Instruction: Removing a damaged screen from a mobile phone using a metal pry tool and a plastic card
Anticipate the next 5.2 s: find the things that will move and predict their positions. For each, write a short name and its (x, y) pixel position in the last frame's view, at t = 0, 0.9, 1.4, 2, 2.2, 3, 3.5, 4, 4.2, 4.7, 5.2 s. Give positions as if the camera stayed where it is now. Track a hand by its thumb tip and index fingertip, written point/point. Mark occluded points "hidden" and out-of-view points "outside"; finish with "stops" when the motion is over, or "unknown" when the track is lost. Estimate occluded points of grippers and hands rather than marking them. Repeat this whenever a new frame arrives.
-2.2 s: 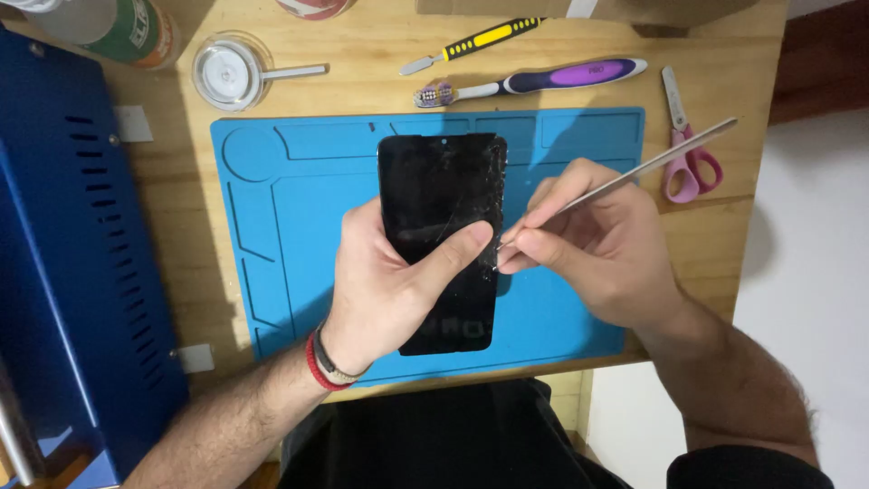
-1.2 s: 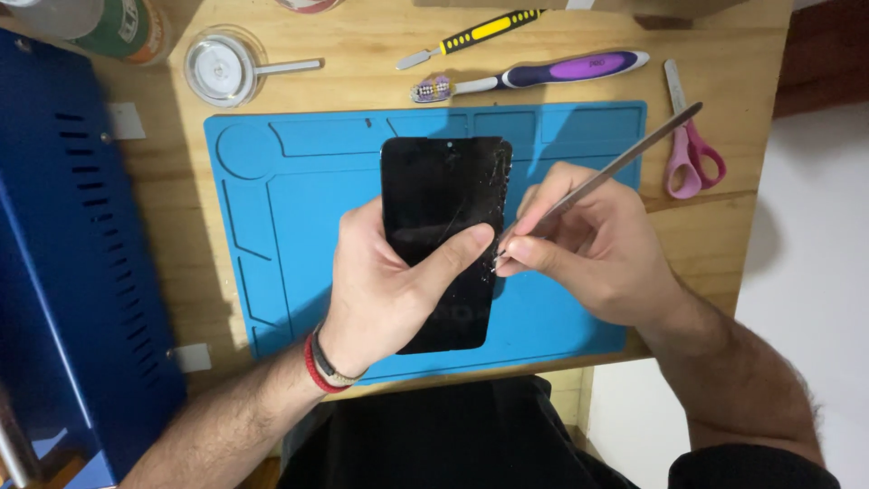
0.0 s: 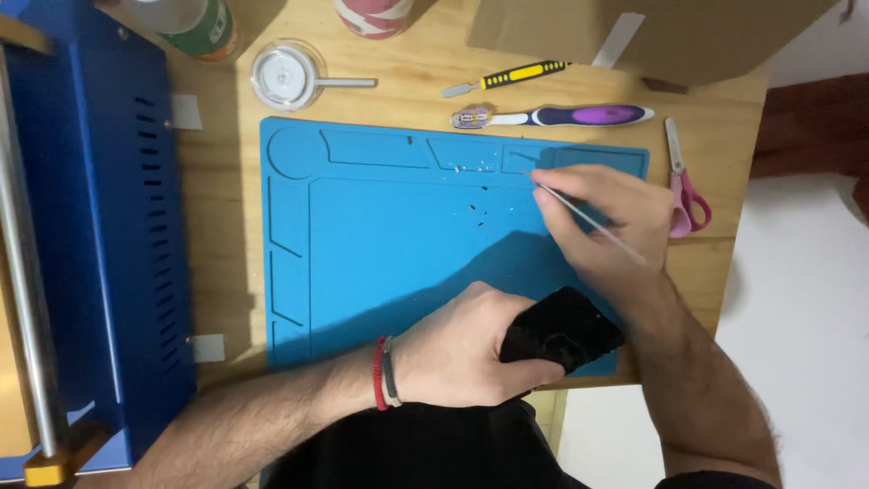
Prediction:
slim silver metal pry tool: (581, 215) (581, 248) (585, 189) (550, 237) (541, 234) (572, 210) (561, 234) (573, 210) (568, 204) (590, 213) (554, 202)
right hand: (543, 183)/(535, 179) (538, 220)/(537, 218) (531, 175)/(528, 169) (516, 210)/(517, 211) (523, 215)/(518, 217) (524, 189)/(526, 175) (521, 212)/(524, 203) (556, 194)/(539, 211) (562, 192)/(534, 190) (584, 200)/(559, 202) (546, 214)/(539, 203)

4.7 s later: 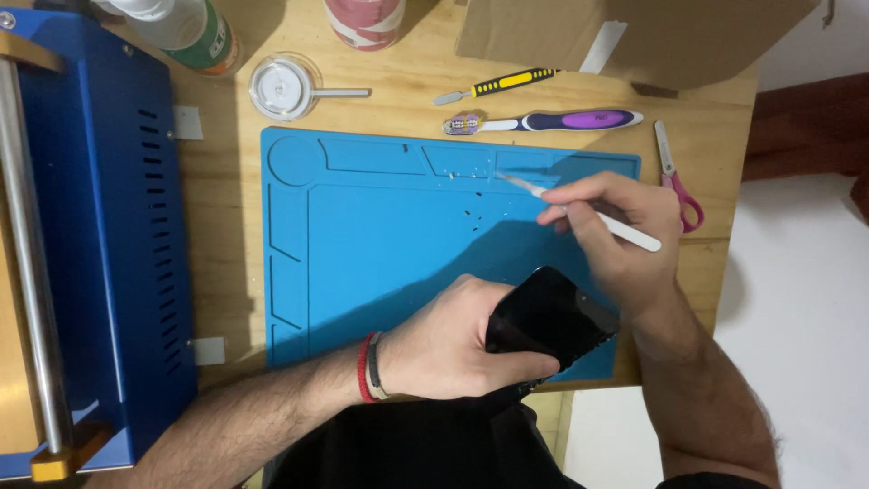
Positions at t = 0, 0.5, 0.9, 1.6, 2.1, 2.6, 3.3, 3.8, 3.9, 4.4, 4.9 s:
slim silver metal pry tool: (578, 212) (542, 202) (513, 216) (527, 227) (497, 210) (498, 226) (510, 206) (492, 217) (496, 219) (537, 200) (557, 193)
right hand: (571, 199)/(548, 202) (535, 213)/(527, 203) (512, 229)/(503, 193) (527, 231)/(510, 214) (500, 215)/(490, 201) (507, 264)/(488, 237) (518, 215)/(499, 190) (509, 228)/(481, 203) (506, 230)/(484, 208) (555, 197)/(541, 198) (553, 192)/(552, 192)

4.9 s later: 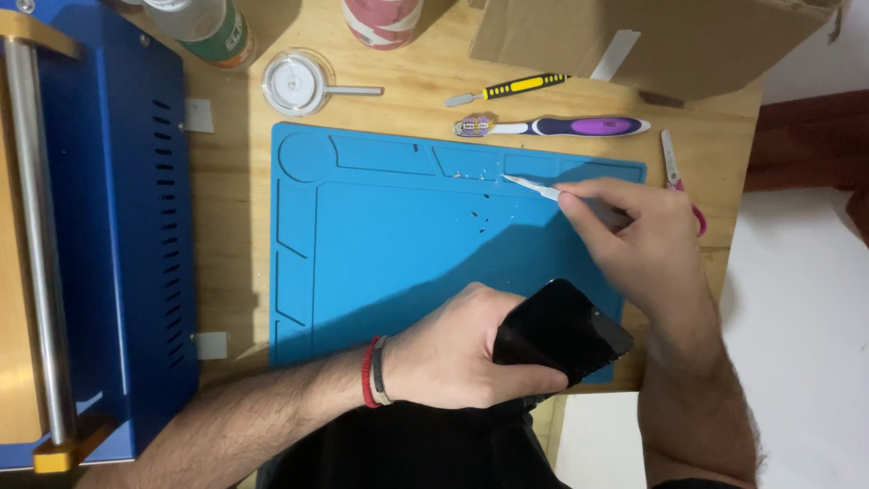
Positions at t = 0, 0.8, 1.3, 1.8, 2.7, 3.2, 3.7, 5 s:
cracked black phone screen: (536, 348) (515, 325) (515, 323) (514, 326) (505, 306) (486, 298) (514, 303) (503, 346)
slim silver metal pry tool: (566, 198) (588, 219) (603, 204) (606, 215) (606, 204) (616, 213) (613, 227) (648, 230)
left hand: (561, 380)/(521, 369) (530, 337)/(554, 175) (536, 335)/(532, 159) (531, 342)/(534, 168) (543, 308)/(482, 162) (521, 286)/(514, 196) (555, 333)/(566, 251) (539, 338)/(495, 150)
right hand: (563, 197)/(561, 197) (582, 225)/(571, 222) (609, 200)/(576, 206) (587, 214)/(588, 216) (594, 206)/(594, 203) (599, 214)/(600, 212) (600, 227)/(593, 228) (560, 266)/(633, 257)

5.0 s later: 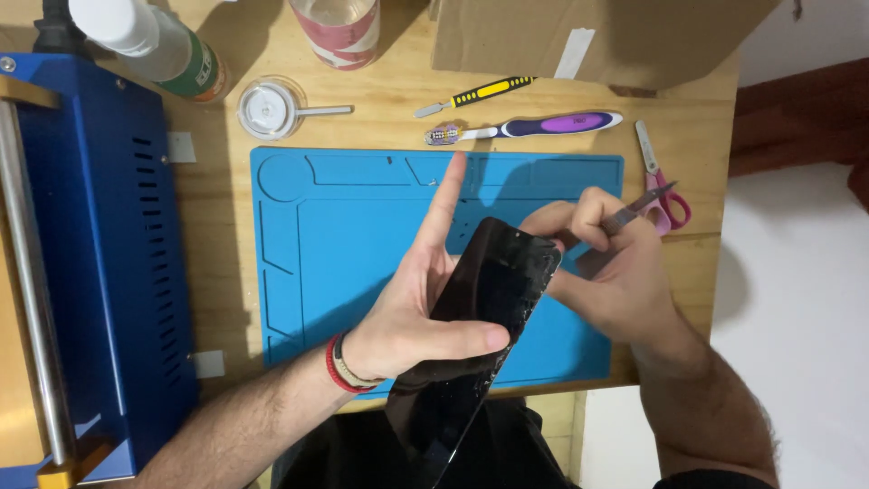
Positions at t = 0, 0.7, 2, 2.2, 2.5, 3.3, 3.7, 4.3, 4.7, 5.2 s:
cracked black phone screen: (472, 346) (501, 443) (454, 274) (451, 270) (455, 249) (450, 252) (452, 252) (454, 254) (431, 243) (434, 244)
slim silver metal pry tool: (614, 221) (569, 223) (690, 206) (670, 253) (680, 212) (607, 220) (614, 220) (630, 204) (660, 306) (673, 185)
left hand: (502, 336)/(457, 156) (507, 484)/(604, 357) (492, 257)/(489, 234) (474, 240)/(477, 213) (479, 254)/(469, 214) (484, 255)/(461, 251) (488, 259)/(463, 260) (494, 265)/(471, 256) (465, 237)/(444, 242) (467, 238)/(442, 244)
right hand: (531, 264)/(601, 249) (489, 232)/(578, 238) (845, 274)/(642, 99) (669, 404)/(648, 143) (691, 196)/(618, 137) (532, 255)/(550, 236) (530, 250)/(547, 236) (536, 242)/(553, 232) (551, 310)/(528, 303) (622, 221)/(604, 241)

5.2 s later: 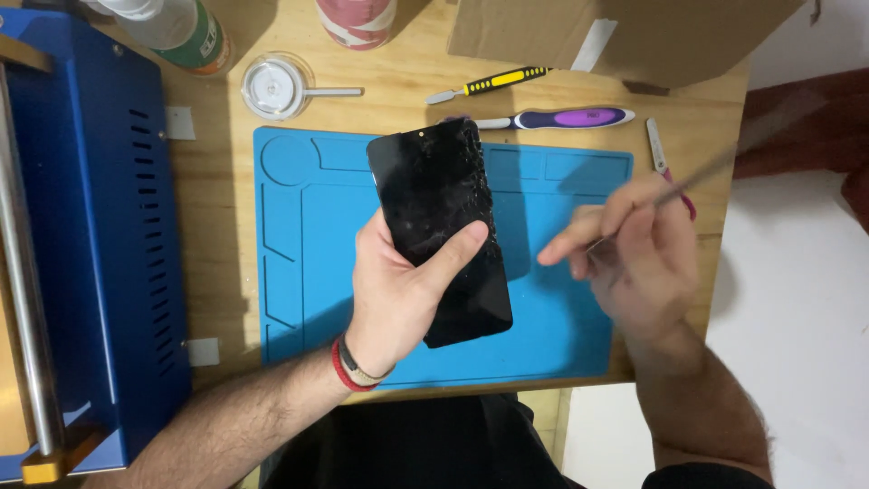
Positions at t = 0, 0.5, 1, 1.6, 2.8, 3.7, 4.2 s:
cracked black phone screen: (443, 232) (469, 252) (468, 245) (467, 248) (468, 254) stops
slim silver metal pry tool: (693, 179) (694, 163) (641, 207) (636, 216) (604, 208) (668, 199) (673, 200)
left hand: (477, 227)/(451, 232) (511, 261)/(507, 245) (507, 258)/(493, 249) (506, 256)/(489, 254) (505, 257)/(487, 254) (513, 278)/(507, 258) (514, 279)/(500, 260)
right hand: (639, 215)/(616, 234) (652, 180)/(615, 201) (543, 253)/(561, 242) (527, 257)/(549, 250) (516, 263)/(535, 257) (577, 220)/(564, 218) (594, 225)/(578, 223)

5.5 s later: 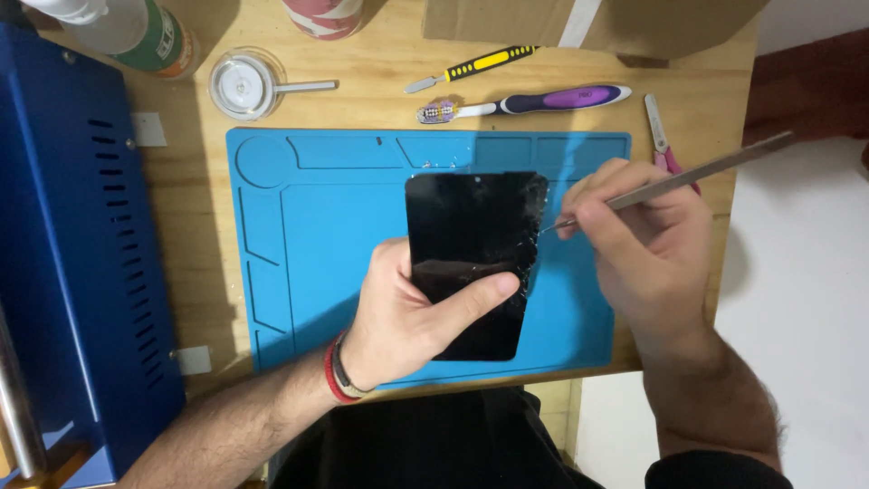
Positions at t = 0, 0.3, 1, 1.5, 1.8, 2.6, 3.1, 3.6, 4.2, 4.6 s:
cracked black phone screen: (472, 264) (461, 255) (456, 249) (459, 273) (458, 270) (458, 271) (458, 272) (460, 271) (454, 269) (462, 259)
slim silver metal pry tool: (665, 185) (655, 190) (652, 201) (667, 170) (600, 227) (590, 245) (584, 248) (580, 253) (595, 246) (591, 264)
left hand: (510, 283)/(486, 299) (500, 263)/(477, 278) (497, 258)/(486, 261) (492, 257)/(485, 275) (488, 254)/(468, 285) (492, 260)/(485, 281) (497, 263)/(490, 294) (498, 265)/(482, 293) (487, 251)/(479, 282) (494, 256)/(464, 284)
right hand: (584, 204)/(587, 213) (567, 223)/(575, 216) (558, 222)/(572, 217) (597, 201)/(590, 184) (523, 251)/(525, 237) (516, 253)/(527, 259) (518, 259)/(529, 262) (517, 261)/(529, 263) (501, 266)/(532, 256) (510, 252)/(520, 248)

